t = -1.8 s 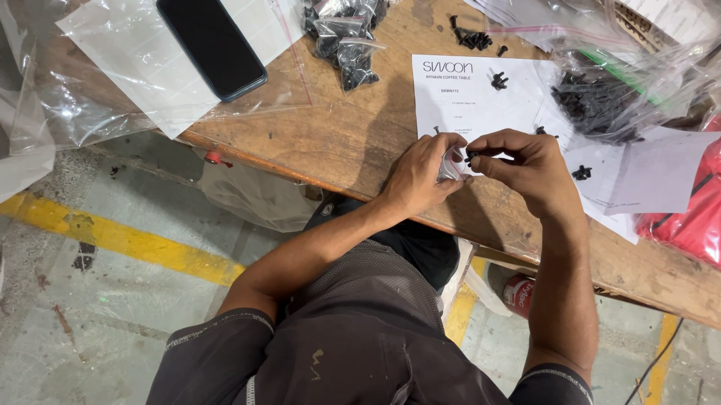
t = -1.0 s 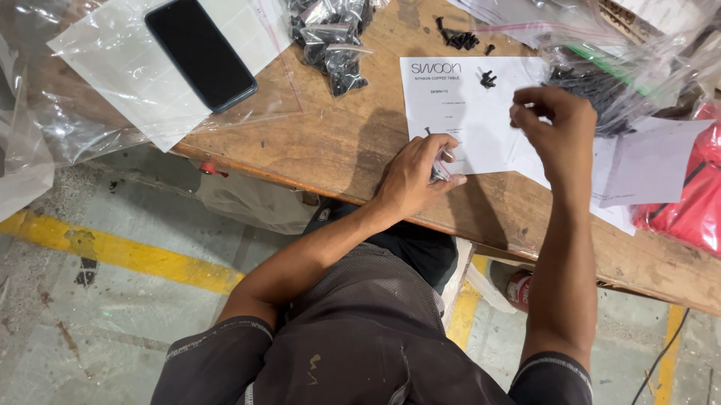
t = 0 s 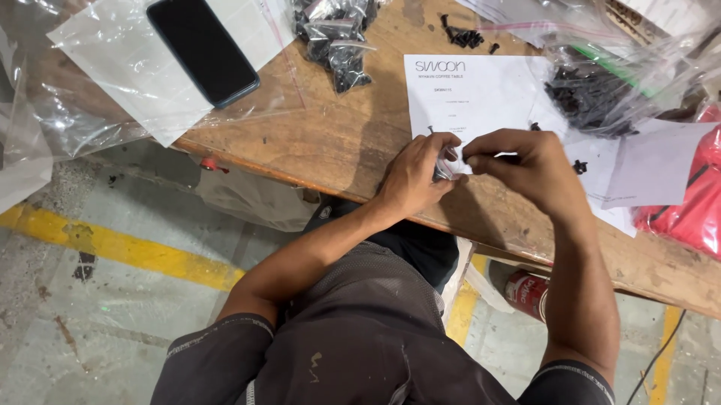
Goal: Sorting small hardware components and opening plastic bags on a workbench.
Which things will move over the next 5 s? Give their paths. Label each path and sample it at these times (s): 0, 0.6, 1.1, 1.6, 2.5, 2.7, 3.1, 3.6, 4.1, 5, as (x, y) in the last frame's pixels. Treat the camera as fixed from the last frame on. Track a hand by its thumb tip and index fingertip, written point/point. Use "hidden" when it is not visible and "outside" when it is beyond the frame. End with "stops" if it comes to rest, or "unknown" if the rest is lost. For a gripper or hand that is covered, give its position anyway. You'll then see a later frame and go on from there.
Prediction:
small clear zip bag: (449, 164) (438, 167) (439, 167) (441, 166) (440, 167) (431, 167) (436, 167) (436, 167) (437, 169) (442, 169)
bunch of black screws: (535, 127) (535, 127) (542, 130) (554, 134) hidden hidden hidden hidden hidden hidden
bunch of black screws: (579, 166) (579, 166) (579, 166) (579, 166) (579, 166) (579, 166) (578, 165) (577, 162) (581, 156) (451, 160)
right hand: (476, 161)/(469, 147) (565, 132)/(571, 110) (526, 137)/(527, 123) (557, 139)/(556, 129) (508, 158)/(505, 143) (580, 162)/(588, 144) (556, 170)/(557, 155) (561, 166)/(558, 152) (569, 160)/(569, 150) (456, 167)/(450, 146)

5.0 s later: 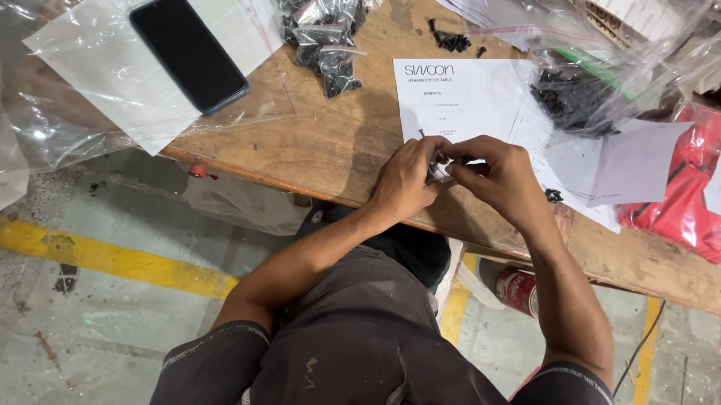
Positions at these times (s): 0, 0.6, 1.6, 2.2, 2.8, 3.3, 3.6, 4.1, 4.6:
small clear zip bag: (438, 170) (430, 165) (432, 167) (443, 165) (444, 166) (462, 142) (472, 143) (463, 134) (463, 132)
bunch of black screws: (553, 196) (553, 196) (488, 159) (449, 155) hidden hidden hidden hidden hidden
left hand: (452, 182)/(442, 146) (453, 177)/(441, 143) (454, 179)/(442, 144) (458, 178)/(447, 142) (458, 176)/(446, 121) (469, 156)/(455, 108) (469, 123)/(445, 87) (468, 127)/(452, 81) (470, 125)/(451, 88)
right hand: (452, 168)/(446, 147) (551, 196)/(560, 172) (498, 162)/(499, 148) (459, 163)/(454, 145) (457, 154)/(452, 131) (480, 139)/(476, 133) (505, 128)/(499, 125) (479, 131)/(478, 125) (475, 126)/(475, 124)

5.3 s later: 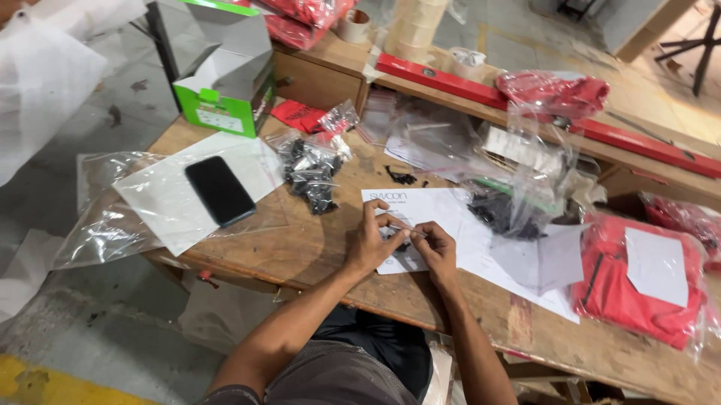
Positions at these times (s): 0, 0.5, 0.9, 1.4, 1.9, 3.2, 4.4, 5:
left hand: (406, 230)/(387, 209) (404, 232)/(385, 213) (398, 227)/(380, 205) (402, 224)/(385, 202) (405, 223)/(388, 203) (403, 230)/(389, 218) (404, 235)/(393, 221) (408, 233)/(403, 231)
right hand: (414, 234)/(412, 233) (413, 235)/(410, 234) (414, 230)/(412, 230) (415, 228)/(414, 228) (417, 230)/(416, 230) (425, 238)/(424, 237) (412, 237)/(417, 238) (399, 248)/(409, 237)

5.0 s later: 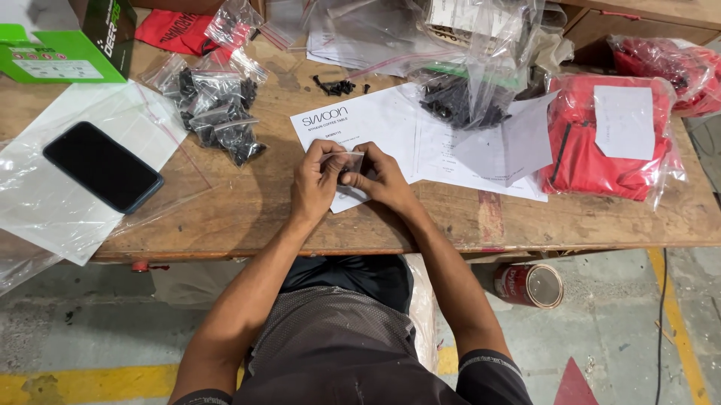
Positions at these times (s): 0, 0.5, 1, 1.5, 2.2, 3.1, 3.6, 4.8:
small clear zip bag: (348, 168) (343, 172) (348, 170) (339, 169) (248, 151) stops
left hand: (348, 159)/(344, 156) (350, 162)/(347, 155) (341, 157)/(339, 148) (342, 176)/(335, 161) (286, 203)/(276, 189) (287, 192)/(284, 183) (293, 189)/(275, 158) (288, 165)/(264, 132)
right hand: (344, 178)/(353, 159) (347, 167)/(350, 153) (342, 184)/(343, 150) (345, 175)/(340, 167) (277, 154)/(274, 134) (452, 197)/(450, 188) (417, 201)/(430, 185) (420, 196)/(425, 191)

